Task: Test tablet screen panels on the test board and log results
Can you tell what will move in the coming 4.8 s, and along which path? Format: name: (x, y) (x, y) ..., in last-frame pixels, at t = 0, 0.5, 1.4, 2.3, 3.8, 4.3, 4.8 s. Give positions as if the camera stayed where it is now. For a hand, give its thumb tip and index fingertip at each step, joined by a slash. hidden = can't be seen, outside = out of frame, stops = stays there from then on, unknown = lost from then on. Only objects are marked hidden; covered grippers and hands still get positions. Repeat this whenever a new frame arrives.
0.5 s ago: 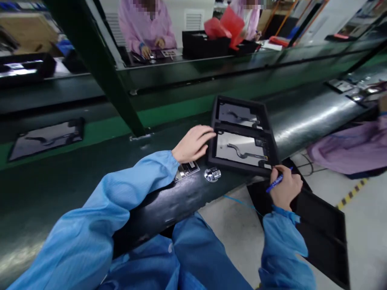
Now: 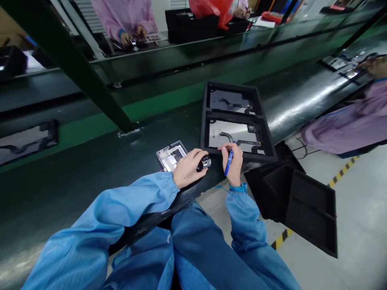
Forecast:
blue pen: (229, 162) (226, 162) (272, 176) (256, 175) hidden (180, 172) (179, 175)
black foam tray: (235, 122) (235, 122) (226, 134) (227, 132) (180, 119) stops
tablet screen panel: (235, 136) (235, 136) (235, 136) (241, 142) (135, 182) (135, 177) (130, 174)
metal tally counter: (204, 163) (179, 127) (177, 133) (176, 130) stops
left hand: (205, 165)/(209, 153) (187, 131)/(178, 122) (184, 133)/(178, 113) (225, 135)/(222, 131) (140, 139)/(148, 134) (129, 216)/(115, 182) (113, 181)/(103, 168)
right hand: (223, 147)/(222, 149) (220, 149)/(221, 149) (263, 161)/(256, 166) (256, 166)/(276, 159) unknown

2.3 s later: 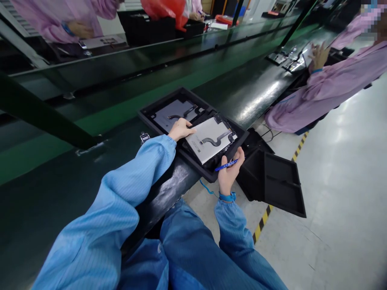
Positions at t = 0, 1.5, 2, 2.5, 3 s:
blue pen: (226, 165) hidden (158, 178) (151, 183) (117, 203)
black foam tray: (192, 131) (132, 129) stops
tablet screen panel: (210, 138) (107, 200) (107, 195) (99, 193) (104, 188)
left hand: (195, 133)/(192, 130) (104, 153)/(113, 146) (105, 240)/(81, 207) (76, 207)/(62, 194) (85, 205)/(79, 189)

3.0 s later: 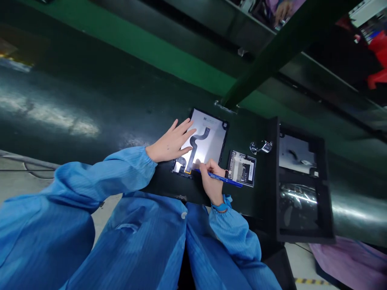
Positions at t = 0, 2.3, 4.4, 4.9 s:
blue pen: (219, 177) (241, 140) hidden hidden
tablet screen panel: (201, 146) (202, 149) (205, 158) (207, 161)
test circuit board: (241, 168) hidden hidden (256, 185)
left hand: (192, 147)/(196, 131) (223, 152)/(225, 144) (219, 162)/(223, 161) (217, 165)/(222, 164)
right hand: (202, 162)/(209, 175) (225, 146)/(227, 147) unknown

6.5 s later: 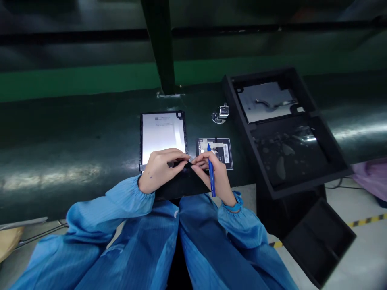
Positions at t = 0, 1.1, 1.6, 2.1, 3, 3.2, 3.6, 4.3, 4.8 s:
blue pen: (211, 170) (217, 164) (217, 164) (218, 163) (212, 159) (219, 162) (198, 165) (213, 140) (231, 161)
tablet screen panel: (163, 143) (163, 143) (163, 143) (163, 143) (163, 143) (163, 143) (162, 146) (173, 129) (151, 132)
test circuit board: (216, 153) (211, 160) (211, 160) (212, 160) (212, 163) (211, 168) (211, 168) (210, 165) (210, 163)
left hand: (186, 161)/(190, 161) (191, 160)/(192, 159) (191, 160)/(191, 160) (192, 160)/(192, 161) (192, 161)/(194, 160) (168, 158)/(163, 135) (127, 152)/(138, 154) (138, 124)/(159, 128) (119, 127)/(124, 130)
right hand: (194, 165)/(198, 161) (209, 158)/(205, 149) (209, 158)/(205, 150) (206, 159)/(204, 149) (199, 155)/(206, 144) (196, 164)/(202, 142) (185, 180)/(183, 147) (194, 132)/(199, 107) (224, 151)/(222, 152)

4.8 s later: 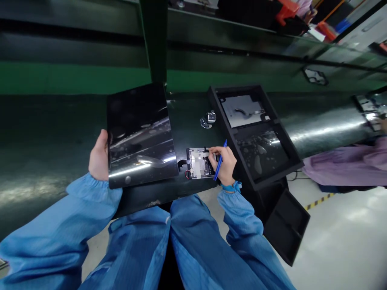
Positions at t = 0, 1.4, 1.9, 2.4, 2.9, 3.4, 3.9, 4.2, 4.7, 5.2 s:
blue pen: (220, 160) (185, 162) (207, 154) (212, 163) (234, 174) (205, 103) (199, 108) (196, 110) (192, 109) (216, 108)
tablet screen panel: (141, 135) (161, 140) (163, 142) (168, 146) (166, 147) (169, 155) (168, 157) (170, 155) (171, 156) (167, 146)
test circuit board: (202, 163) (185, 167) stops
clear protective film: hidden hidden hidden (163, 132) (172, 162) (127, 132) (117, 112) (116, 114) (114, 114) (164, 130)
left hand: (110, 129)/(114, 133) (121, 134)/(146, 131) (122, 137)/(145, 134) (129, 143)/(152, 145) (126, 142)/(151, 144) (141, 143)/(160, 149) (136, 141)/(153, 135) (136, 141)/(155, 138) (134, 139)/(160, 142) (135, 139)/(151, 135)
right hand: (214, 152)/(211, 153) (172, 154)/(199, 125) (192, 140)/(202, 119) (193, 152)/(194, 153) (212, 164)/(209, 162) (167, 103)/(173, 62) (187, 95)/(180, 88) (184, 97)/(178, 95) (182, 98)/(175, 98) (213, 90)/(198, 90)

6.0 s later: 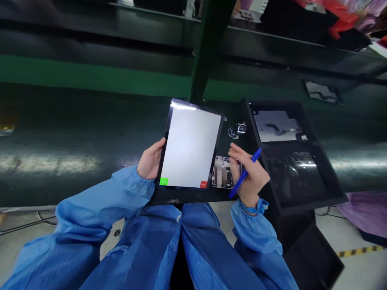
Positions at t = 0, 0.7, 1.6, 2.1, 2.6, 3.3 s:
blue pen: (245, 173) (240, 173) (218, 169) (243, 145) (254, 141) (313, 223)
tablet screen panel: (190, 146) (184, 145) (184, 144) (175, 141) (149, 116) (95, 66)
left hand: (165, 139)/(182, 140) (156, 138)/(172, 136) (158, 138)/(173, 135) (151, 132)/(161, 128) unknown
right hand: (229, 159)/(226, 154) (234, 164)/(229, 162) (213, 169)/(218, 167) (237, 141)/(241, 129) (248, 133)/(251, 122) (308, 208)/(334, 212)

